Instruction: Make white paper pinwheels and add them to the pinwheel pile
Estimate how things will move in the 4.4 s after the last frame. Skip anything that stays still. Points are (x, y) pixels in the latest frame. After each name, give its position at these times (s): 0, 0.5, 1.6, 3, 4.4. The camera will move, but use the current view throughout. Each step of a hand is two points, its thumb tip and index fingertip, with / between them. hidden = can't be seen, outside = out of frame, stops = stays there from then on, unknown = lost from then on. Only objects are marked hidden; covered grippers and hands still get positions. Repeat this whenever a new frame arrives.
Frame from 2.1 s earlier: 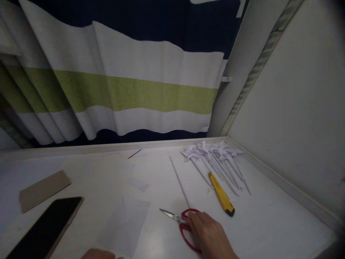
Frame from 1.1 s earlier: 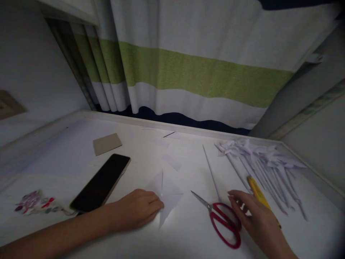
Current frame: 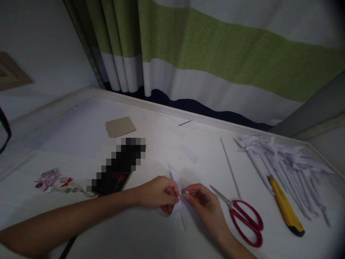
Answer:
small white pin: (187, 192) (183, 202) (181, 199) stops
left hand: (180, 202)/(179, 201) (181, 197)/(181, 200) (180, 197)/(180, 201) (180, 194)/(179, 199) (182, 195)/(182, 199)
right hand: (184, 195)/(186, 192) (183, 207)/(186, 206) (182, 204)/(183, 206) (183, 200)/(182, 203) (182, 207)/(181, 200)

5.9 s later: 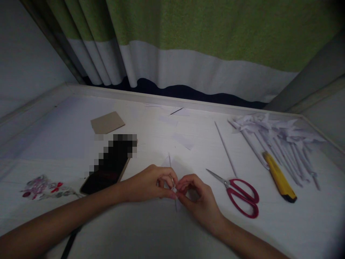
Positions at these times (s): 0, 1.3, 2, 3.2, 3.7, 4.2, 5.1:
white paper pinwheel sheet: (174, 186) (178, 187) (179, 187) (174, 196) (175, 196) (175, 195) (174, 191)
left hand: (176, 200)/(177, 188) (174, 202)/(175, 196) (172, 205)/(175, 195) (168, 209)/(173, 198) (169, 206)/(171, 197) (168, 205)/(171, 196) (174, 192)/(174, 188)
right hand: (178, 194)/(179, 187) (197, 192)/(198, 184) (196, 190)/(199, 190) (180, 191)/(176, 192) (179, 190)/(172, 190) (180, 190)/(173, 188) (179, 188)/(176, 188)

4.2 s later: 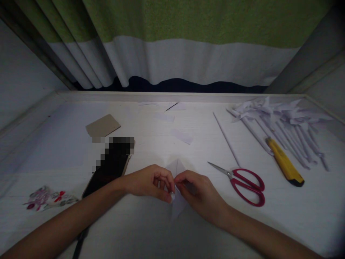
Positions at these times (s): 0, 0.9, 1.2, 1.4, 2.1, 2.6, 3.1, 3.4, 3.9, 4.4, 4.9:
white paper pinwheel sheet: (177, 193) (175, 189) (178, 186) (177, 184) (174, 179) (171, 175) (171, 177) (171, 177) (170, 177) (168, 181) (165, 186)
left hand: (170, 204)/(173, 194) (176, 190)/(175, 185) (176, 185)/(174, 184) (175, 185)/(173, 184) (174, 187)/(171, 184) (173, 188)/(170, 185) (170, 194)/(170, 190) (172, 193)/(171, 193) (170, 195)/(169, 192) (169, 185)/(170, 184) (170, 180)/(172, 177)
right hand: (181, 187)/(174, 185) (180, 185)/(176, 185) (181, 209)/(180, 204) (179, 227)/(171, 216) (178, 207)/(169, 199) (183, 204)/(173, 193) (184, 211)/(173, 199) (185, 212)/(173, 202) (184, 213)/(173, 202) (180, 200)/(170, 193) (175, 193)/(170, 188)

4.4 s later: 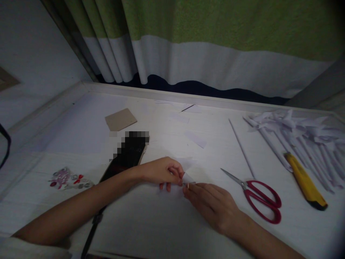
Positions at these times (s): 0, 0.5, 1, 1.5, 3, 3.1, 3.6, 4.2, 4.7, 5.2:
white paper pinwheel sheet: (182, 181) (179, 185) (180, 185) (180, 185) (180, 186) (180, 186) (180, 186) (179, 186) (179, 186) (183, 190)
left hand: (183, 184)/(183, 183) (184, 180)/(185, 177) (184, 180)/(185, 179) (184, 180)/(184, 179) (185, 181)/(185, 181) (184, 182)/(185, 181) (183, 182)/(185, 181) (182, 182)/(185, 183) (184, 182)/(186, 183) (186, 195)/(188, 194)
right hand: (194, 201)/(184, 193) (188, 194)/(183, 188) (188, 192)/(184, 187) (188, 193)/(184, 187) (186, 194)/(183, 189) (185, 194)/(183, 189) (186, 194)/(184, 190) (184, 194)/(182, 190) (184, 193)/(184, 188) (186, 203)/(191, 183)

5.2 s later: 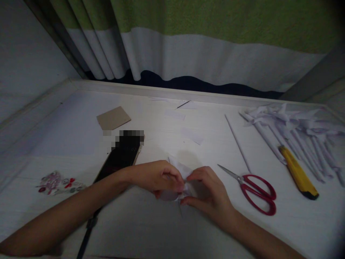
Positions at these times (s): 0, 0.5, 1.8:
left hand: (183, 194)/(185, 193) (180, 206)/(183, 196) (179, 203)/(182, 197)
right hand: (182, 201)/(188, 181) (182, 207)/(183, 187) (197, 183)/(188, 178)

